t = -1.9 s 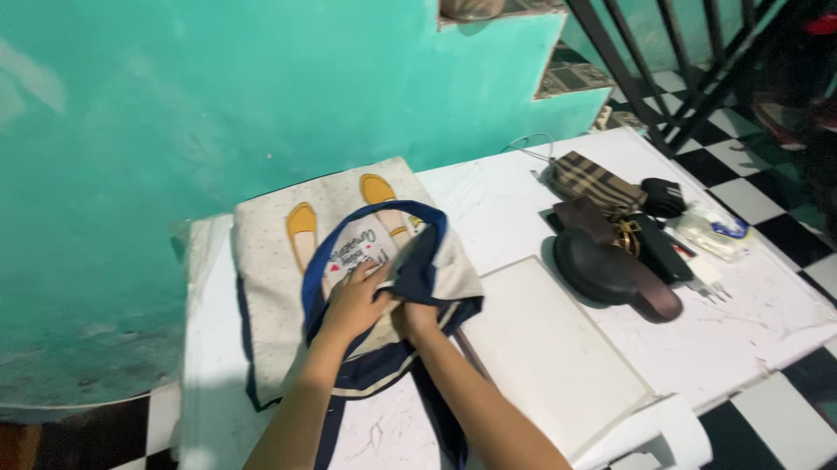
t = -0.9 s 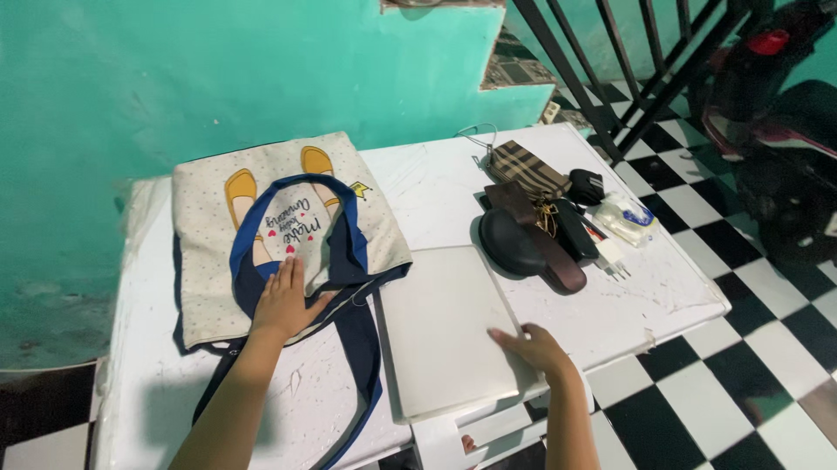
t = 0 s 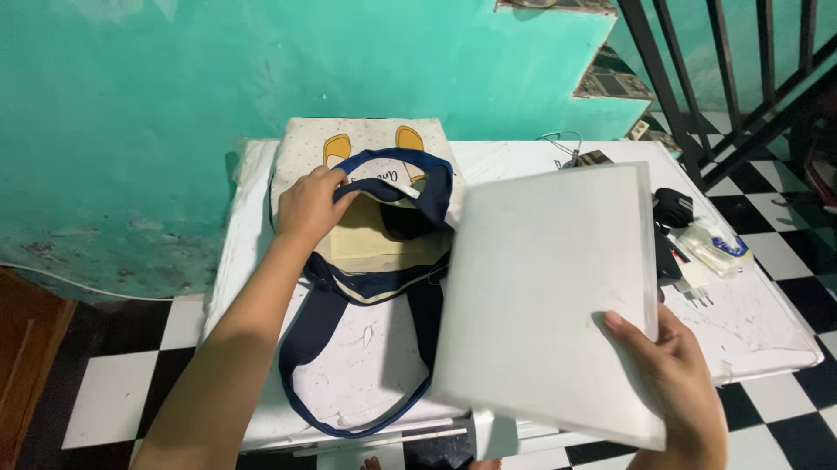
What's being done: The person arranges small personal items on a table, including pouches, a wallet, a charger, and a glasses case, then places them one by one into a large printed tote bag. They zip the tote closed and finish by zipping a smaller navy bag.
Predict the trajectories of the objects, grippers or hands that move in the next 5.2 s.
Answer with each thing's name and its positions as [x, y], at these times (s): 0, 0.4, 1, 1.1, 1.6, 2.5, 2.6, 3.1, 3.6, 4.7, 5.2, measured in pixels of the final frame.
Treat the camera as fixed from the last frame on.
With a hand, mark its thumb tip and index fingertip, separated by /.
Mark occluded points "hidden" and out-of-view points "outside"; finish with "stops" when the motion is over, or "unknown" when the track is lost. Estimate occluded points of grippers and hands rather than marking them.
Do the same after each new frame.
printed canvas tote bag with navy handles: [366, 202] [378, 185] [374, 183] [370, 181] [373, 189] [372, 189] [373, 188] [386, 189] [375, 196] [364, 201] [364, 201]
white document folder: [552, 300] [412, 338] [386, 303] [365, 303] [370, 311] hidden hidden hidden hidden hidden hidden
brown plaid pouch: [591, 159] [591, 159] [591, 159] [591, 159] [591, 159] [591, 159] [591, 159] [591, 159] [591, 159] [591, 159] [610, 176]
black curved zip glasses case: [581, 249] [581, 249] [581, 249] [581, 249] [581, 249] [581, 249] [581, 249] [581, 249] [581, 249] [552, 250] [540, 243]
left hand: [355, 194]/[341, 184] [364, 197]/[352, 187] [310, 207]/[311, 194] [311, 210]/[311, 196] [388, 228]/[398, 196] [449, 242]/[442, 243] [448, 244]/[439, 242] [310, 230]/[317, 215] [340, 259]/[340, 218] [561, 259]/[533, 220] [552, 249]/[554, 223]
right hand: [606, 318]/[610, 303] [469, 316]/[457, 301] [444, 313]/[438, 316] [421, 308]/[415, 314] [393, 319]/[400, 308] [418, 213]/[414, 207] [425, 202]/[419, 197] [430, 184]/[426, 180] [390, 214]/[393, 206] [556, 286]/[572, 260] [607, 208]/[616, 186]

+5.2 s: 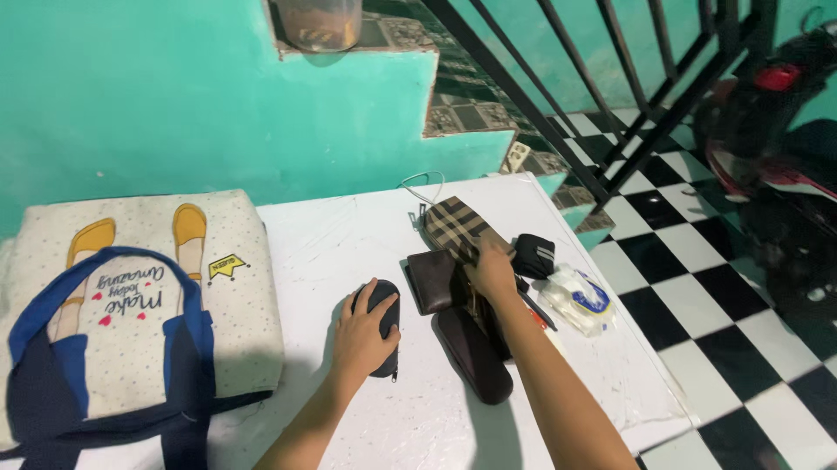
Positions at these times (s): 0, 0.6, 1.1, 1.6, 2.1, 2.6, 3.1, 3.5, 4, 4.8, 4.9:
printed canvas tote bag with navy handles: [137, 313] [137, 313] [137, 313] [122, 317] [42, 334] outside [39, 325] [104, 319] [126, 306] [136, 314] [136, 314]
brown plaid pouch: [460, 228] [467, 207] [308, 334] outside outside hidden hidden hidden hidden hidden hidden
brown hard glasses case: [472, 355] [472, 355] [472, 355] [472, 355] [472, 355] [472, 355] [472, 355] [472, 355] [472, 355] [455, 364] [452, 366]
left hand: [394, 334]/[395, 299] [401, 329]/[385, 288] [267, 338]/[283, 310] [176, 407]/[167, 390] [95, 335]/[85, 323] [101, 360]/[101, 343] [156, 378]/[152, 304] [213, 363]/[202, 326] [255, 364]/[222, 347] [243, 380]/[203, 357] [262, 383]/[226, 359]
right hand: [465, 265]/[473, 237] [488, 231]/[490, 221] [348, 342]/[339, 324] outside/[256, 462] outside/[204, 434] [200, 277]/[186, 275] [243, 298]/[232, 296] [269, 344]/[252, 347] [367, 355]/[372, 327] [449, 401]/[484, 346] [434, 406]/[469, 347]

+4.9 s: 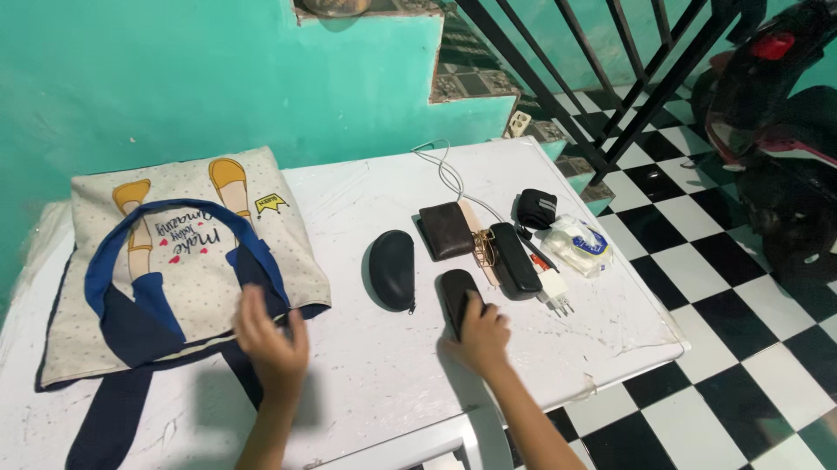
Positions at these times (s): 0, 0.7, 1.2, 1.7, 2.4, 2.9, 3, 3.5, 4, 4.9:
printed canvas tote bag with navy handles: [183, 258] [183, 258] [183, 258] [183, 258] [183, 258] [183, 258] [183, 258] [183, 258] [183, 264] [144, 271]
black curved zip glasses case: [391, 269] [388, 263] [385, 257] [378, 257] stops
brown hard glasses case: [462, 303] [447, 304] [447, 304] [447, 304] [396, 315] [397, 338] [400, 339] [352, 332] [319, 370] [181, 309]
black oblong hard case: [514, 260] [504, 249] [403, 310] [398, 326] hidden hidden hidden [404, 333] stops
left hand: [300, 311]/[270, 289] [392, 302]/[367, 269] [382, 301]/[368, 263] [357, 291]/[351, 272] [361, 293]/[363, 270] [342, 308]/[338, 286] [344, 319]/[341, 299] [319, 337]/[339, 333] [183, 363]/[181, 337] [102, 274]/[97, 263]
right hand: [446, 341]/[476, 290] [495, 276]/[520, 245] [414, 340]/[419, 292] [395, 359]/[414, 314] [387, 346]/[422, 304] [389, 329]/[430, 292] [389, 335]/[426, 302] [349, 375]/[377, 315] [316, 411]/[348, 340] [170, 312]/[200, 317]

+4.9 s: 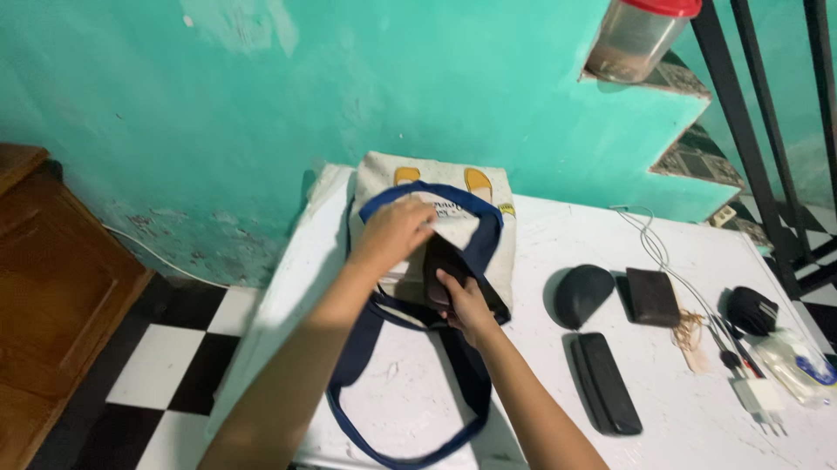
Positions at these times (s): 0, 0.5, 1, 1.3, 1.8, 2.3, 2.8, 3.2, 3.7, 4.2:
printed canvas tote bag with navy handles: [432, 235] [428, 225] [435, 226] [412, 239] [415, 231] [424, 238] [422, 220] [428, 216] [430, 227] [415, 238]
black oblong hard case: [607, 383] [607, 383] [607, 383] [607, 383] [552, 356] [442, 312] [428, 263] hidden hidden hidden
left hand: [434, 230]/[433, 220] [432, 261]/[433, 251] [426, 243]/[425, 236] [388, 225]/[386, 217] [394, 249]/[394, 225] [392, 265]/[387, 238] [395, 216]/[402, 197] [415, 224]/[422, 211] [424, 239]/[420, 206] [405, 267]/[399, 227]
right hand: [437, 273]/[441, 285] [376, 260]/[382, 258] [380, 278]/[385, 270] [489, 316]/[504, 298] [535, 376]/[571, 370] [442, 341]/[461, 325] [416, 280]/[454, 268] [382, 242]/[389, 232] [378, 253]/[379, 237] [556, 277]/[576, 257]

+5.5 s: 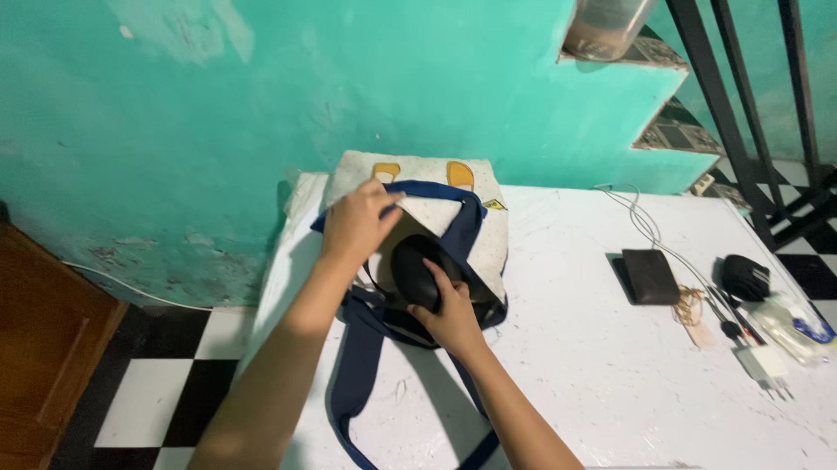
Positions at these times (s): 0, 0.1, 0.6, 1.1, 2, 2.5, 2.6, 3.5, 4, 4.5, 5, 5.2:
printed canvas tote bag with navy handles: [418, 235] [420, 236] [409, 237] [418, 244] [393, 245] stops
black curved zip glasses case: [421, 270] [407, 260] hidden hidden hidden hidden hidden hidden hidden hidden hidden hidden
white charger with cable: [762, 364] [762, 364] [762, 364] [762, 364] [762, 364] [787, 364] [792, 364] outside [696, 387] [589, 357] [628, 356] [638, 359]
left hand: [399, 211]/[400, 198] [397, 216]/[399, 202] [389, 243]/[392, 224] [419, 259]/[431, 224] [611, 334]/[603, 298] [604, 321]/[600, 294] [608, 321]/[603, 293] [664, 337]/[642, 303] [676, 335]/[677, 352] [563, 311]/[583, 325] [611, 317]/[621, 329] [622, 323]/[634, 338]
right hand: [410, 312]/[427, 258] [406, 294]/[424, 246] [394, 231]/[398, 214] [388, 311]/[387, 298] [742, 366]/[764, 343] [659, 248]/[673, 241] [637, 243]/[654, 242] outside outside/[812, 257] [684, 291]/[671, 278] [622, 371]/[644, 328] [637, 381]/[647, 323]

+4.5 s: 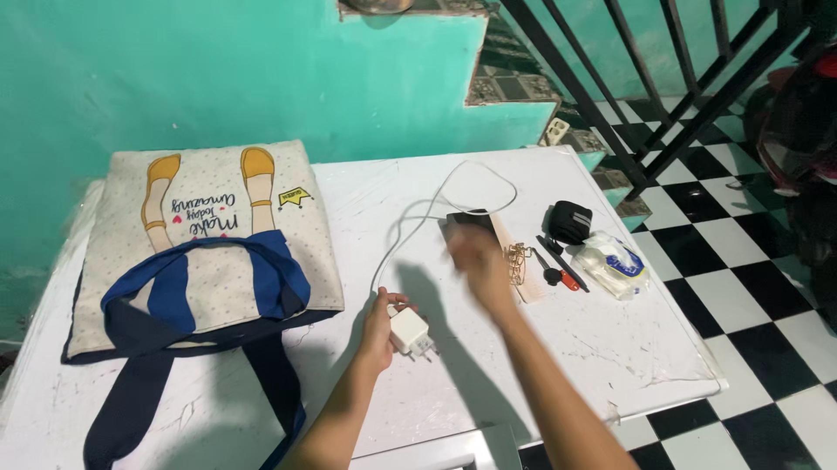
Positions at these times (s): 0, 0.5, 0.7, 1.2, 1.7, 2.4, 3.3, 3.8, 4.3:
printed canvas tote bag with navy handles: [207, 245] [207, 245] [207, 245] [207, 245] [207, 245] [207, 245] [215, 242] [226, 237] [212, 244]
white charger with cable: [409, 332] [425, 326] [436, 328] [505, 368] [550, 320] [467, 335] [464, 329] [318, 378] [209, 370]
left hand: [380, 289]/[405, 299] [414, 288]/[432, 298] [424, 293]/[445, 304] [450, 323]/[421, 266] [459, 296]/[460, 282] [449, 253]/[464, 231] [235, 309]/[199, 225] [194, 333]/[186, 310] [117, 236]/[110, 226]
right hand: [462, 251]/[453, 240] [411, 345]/[435, 295] [425, 352]/[441, 290] [488, 388]/[468, 346] [529, 324]/[530, 284] [466, 306]/[456, 281] [484, 300]/[432, 296] [332, 333]/[284, 349] [206, 341]/[198, 343]

